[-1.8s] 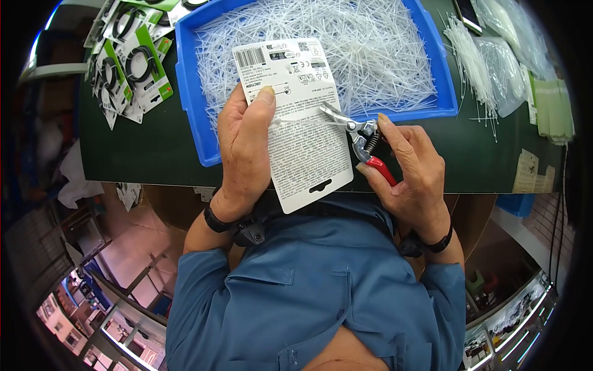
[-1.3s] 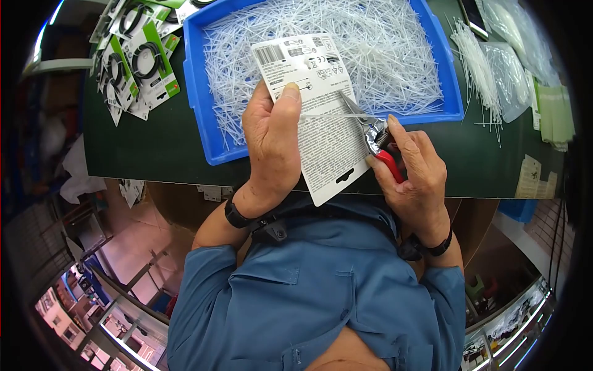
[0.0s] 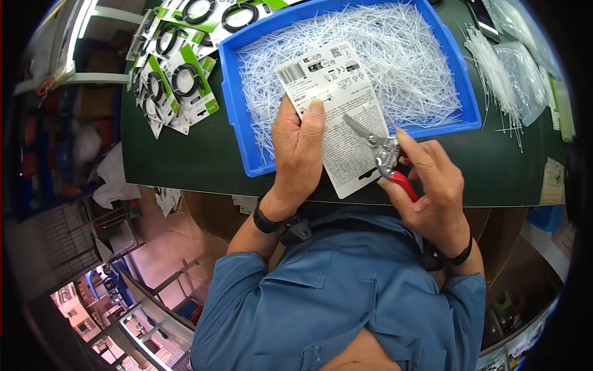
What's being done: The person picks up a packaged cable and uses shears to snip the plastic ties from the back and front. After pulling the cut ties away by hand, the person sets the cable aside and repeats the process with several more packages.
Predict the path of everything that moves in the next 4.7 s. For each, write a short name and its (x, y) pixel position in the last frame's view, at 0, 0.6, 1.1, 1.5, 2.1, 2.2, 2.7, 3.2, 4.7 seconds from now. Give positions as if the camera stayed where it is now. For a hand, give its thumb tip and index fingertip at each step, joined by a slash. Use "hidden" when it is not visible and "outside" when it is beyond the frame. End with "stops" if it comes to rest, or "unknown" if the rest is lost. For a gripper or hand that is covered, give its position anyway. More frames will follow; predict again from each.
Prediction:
red-handled metal shears: (385, 153) (314, 148) (295, 157) (319, 167) (360, 121) (352, 118) (372, 99) (410, 53) (410, 52)
black cable on green-white card: (337, 119) (226, 167) (222, 173) (244, 173) (286, 185) (298, 183) (320, 178) (207, 214) hidden
left hand: (313, 102)/(320, 79) (214, 124)/(248, 132) (206, 126)/(253, 140) (213, 107)/(255, 147) (285, 138)/(345, 153) (304, 135)/(347, 137) (322, 125)/(350, 135) (175, 177)/(210, 173) (93, 119)/(103, 103)
right hand: (388, 183)/(398, 129) (350, 177)/(332, 116) (333, 187)/(313, 130) (355, 197)/(335, 144) (340, 155)/(348, 112) (329, 159)/(338, 121) (333, 159)/(341, 123) (400, 71)/(404, 44) (407, 81)/(400, 47)

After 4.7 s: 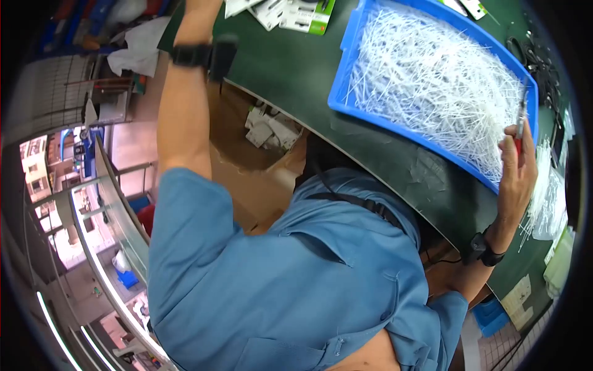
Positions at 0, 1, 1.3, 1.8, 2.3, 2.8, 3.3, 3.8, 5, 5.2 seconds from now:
red-handled metal shears: (521, 125) (476, 153) (474, 152) (471, 172) (465, 161) (463, 164) (449, 163) (451, 160) (493, 123) (489, 124)
black cable on green-white card: hidden (439, 144) (440, 142) (432, 118) (438, 115) (444, 113) (446, 109) (448, 108) (426, 6) (365, 33)
left hand: outside (445, 108)/(458, 112) (452, 110)/(461, 116) (439, 81)/(448, 88) (441, 80)/(448, 77) (445, 84)/(452, 73) (444, 80)/(452, 72) (448, 80)/(456, 73) (411, 4)/outside outside/(407, 2)
right hand: (506, 140)/(515, 115) (469, 182)/(498, 141) (467, 179)/(495, 140) (462, 193)/(491, 158) (454, 185)/(489, 152) (449, 185)/(484, 155) (437, 190)/(473, 153) (437, 186)/(474, 148) (481, 152)/(508, 117) (475, 158)/(505, 114)

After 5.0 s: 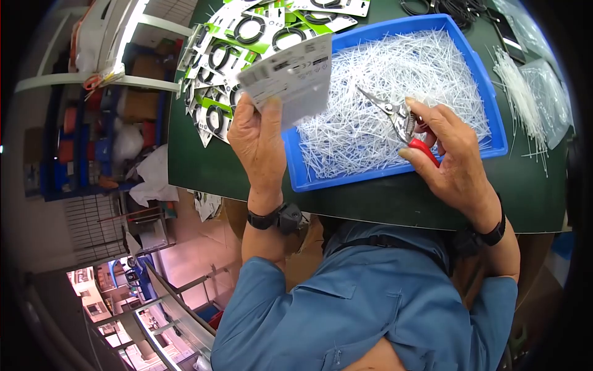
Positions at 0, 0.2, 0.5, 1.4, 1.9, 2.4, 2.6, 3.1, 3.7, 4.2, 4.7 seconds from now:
red-handled metal shears: (401, 121) (389, 130) (350, 156) (340, 169) (391, 136) (399, 129) (417, 106) (401, 89) (410, 89) (399, 99) (373, 131)
black cable on green-white card: (290, 82) (265, 143) (277, 154) (276, 158) (314, 156) (357, 153) (356, 157) (232, 201) hidden hidden hidden
black cable on green-white card: (247, 104) (247, 104) (247, 104) (247, 104) (247, 104) (247, 104) (247, 104) (247, 104) (247, 104) (234, 93) (271, 144)
left hand: (274, 98)/(267, 80) (251, 106)/(271, 99) (280, 106)/(311, 117) (288, 136)/(314, 123) (314, 118)/(339, 119) (343, 106)/(373, 122) (338, 107)/(368, 122) (208, 180)/(231, 179) (244, 124)/(221, 118) (250, 97)/(225, 86) (230, 134)/(247, 116)
right hand: (410, 152)/(410, 100) (400, 167)/(395, 108) (376, 190)/(363, 129) (370, 200)/(346, 144) (363, 173)/(369, 120) (362, 144)/(373, 110) (368, 146)/(376, 117) (389, 108)/(390, 88) (396, 113)/(395, 81) (395, 123)/(391, 72) (384, 166)/(376, 104)

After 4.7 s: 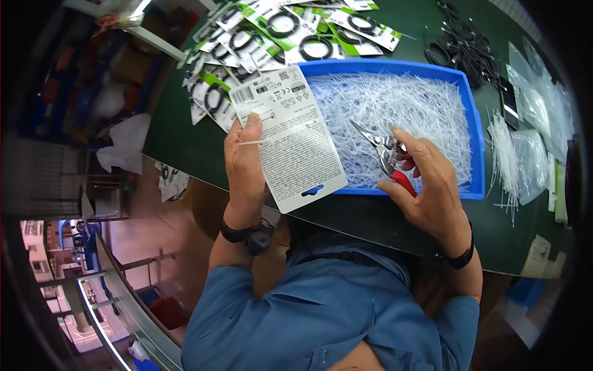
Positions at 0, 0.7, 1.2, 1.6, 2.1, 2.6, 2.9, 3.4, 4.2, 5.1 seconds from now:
red-handled metal shears: (387, 152) (390, 170) (395, 174) (399, 184) (400, 191) (404, 184) (405, 185) (392, 210) (392, 203) (347, 181)
black cable on green-white card: (289, 137) (335, 144) (346, 147) (358, 154) (372, 183) (375, 186) (379, 189) (374, 172) (375, 169) (277, 166)
left hand: (253, 114)/(272, 103) (316, 142)/(319, 117) (335, 155)/(331, 121) (347, 160)/(344, 126) (363, 165)/(373, 149) (373, 168)/(384, 152) (376, 164)/(388, 154) (368, 151)/(379, 139) (367, 148)/(375, 133) (295, 128)/(311, 155)
right hand: (387, 185)/(397, 131) (387, 195)/(405, 150) (391, 201)/(411, 154) (394, 208)/(415, 165) (392, 215)/(416, 174) (401, 210)/(417, 167) (401, 209)/(418, 170) (389, 233)/(406, 191) (387, 226)/(404, 185) (357, 216)/(362, 162)

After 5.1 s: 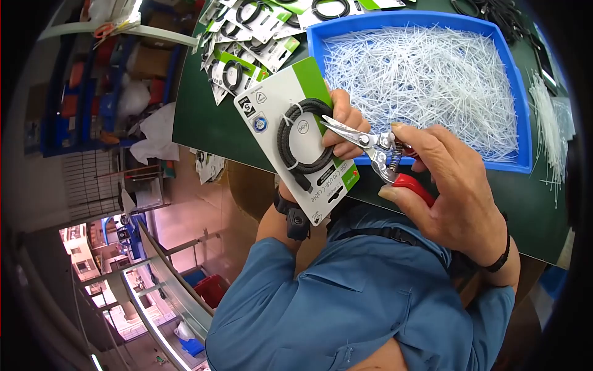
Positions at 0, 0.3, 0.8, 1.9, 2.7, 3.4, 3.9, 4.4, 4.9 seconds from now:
red-handled metal shears: (382, 152) (361, 158) (377, 162) (459, 105) (466, 79) (460, 89) (455, 80) (451, 109) (433, 144)
black cable on green-white card: (299, 139) (302, 142) (310, 146) (390, 146) (246, 187) hidden hidden hidden hidden
black cable on green-white card: (237, 76) (237, 76) (237, 76) (237, 76) (237, 76) (241, 76) (206, 78) (286, 80) (352, 101)
left hand: (314, 93)/(336, 123) (315, 97)/(342, 124) (337, 120)/(344, 125) (382, 97)/(399, 123) (211, 169)/(238, 175) (224, 97)/(224, 73) (219, 94)/(213, 77) (244, 73)/(252, 56) (330, 97)/(337, 76)
right hand: (395, 194)/(397, 128) (382, 200)/(379, 135) (400, 199)/(390, 140) (405, 140)/(427, 122) (444, 97)/(447, 67) (453, 107)/(451, 81) (456, 103)/(445, 76) (446, 147)/(450, 80) (435, 182)/(447, 123)

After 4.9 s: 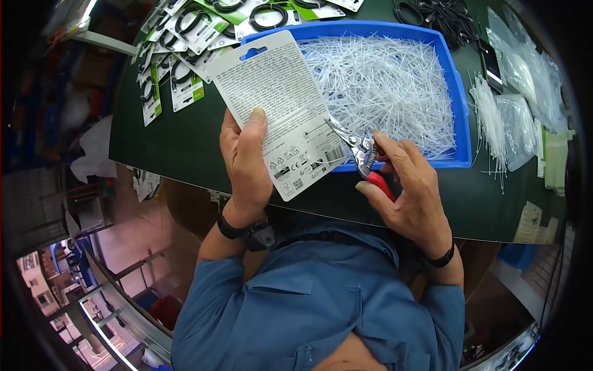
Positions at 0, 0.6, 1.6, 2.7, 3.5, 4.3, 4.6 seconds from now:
red-handled metal shears: (362, 151) (360, 148) (365, 149) (359, 172) (361, 180) (358, 174) (389, 159)
black cable on green-white card: (280, 113) (283, 114) (302, 118) (328, 122) (298, 111) (292, 106) (261, 74)
left hand: (256, 113)/(265, 89) (263, 120)/(269, 94) (298, 136)/(296, 97) (321, 117)/(328, 95) (274, 105)/(283, 83) (273, 105)/(273, 76) (227, 80)/(242, 66)
right hand: (367, 186)/(377, 131) (363, 181)/(375, 128) (368, 180)/(385, 126) (365, 199)/(373, 150) (367, 204)/(374, 157) (360, 201)/(371, 156) (378, 190)/(396, 138)

